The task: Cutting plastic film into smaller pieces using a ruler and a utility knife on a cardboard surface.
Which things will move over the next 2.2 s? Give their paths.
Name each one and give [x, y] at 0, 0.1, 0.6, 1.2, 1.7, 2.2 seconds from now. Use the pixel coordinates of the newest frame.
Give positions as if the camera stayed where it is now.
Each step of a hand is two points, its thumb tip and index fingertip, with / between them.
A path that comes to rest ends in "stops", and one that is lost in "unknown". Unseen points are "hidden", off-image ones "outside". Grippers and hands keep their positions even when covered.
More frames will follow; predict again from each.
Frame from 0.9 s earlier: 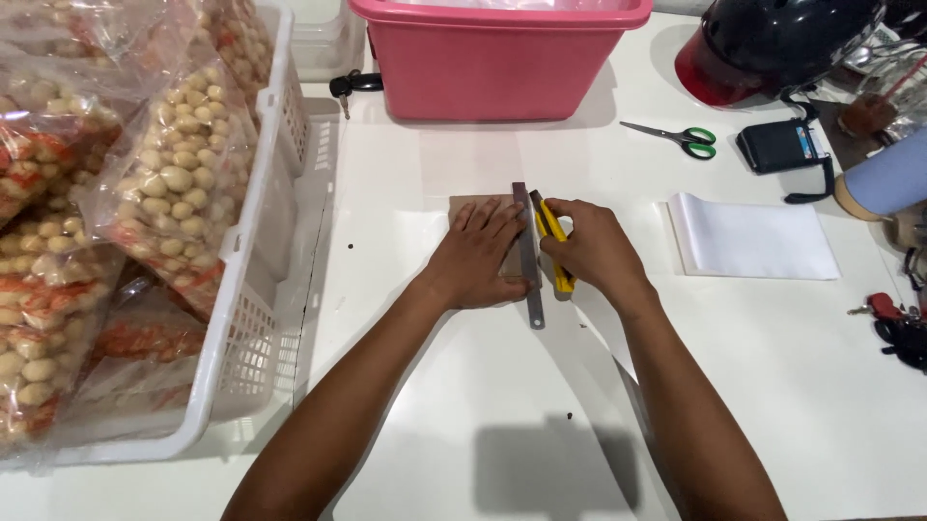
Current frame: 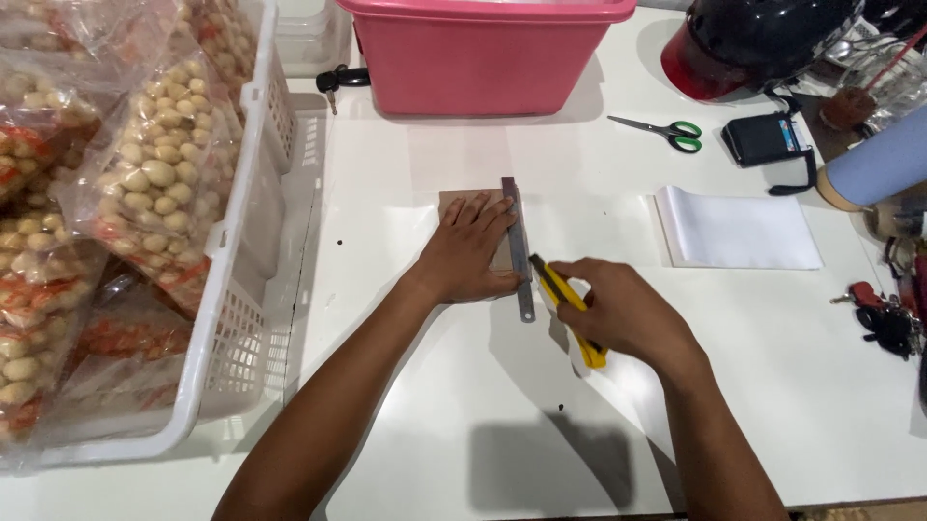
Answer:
yellow utility knife: [568, 308] [557, 277] [537, 231] [566, 332] [545, 236] [540, 230]
right hand: [568, 319]/[563, 273] [550, 292]/[550, 243] [523, 239]/[535, 200] [556, 340]/[553, 298] [537, 245]/[546, 205] [532, 241]/[542, 199]

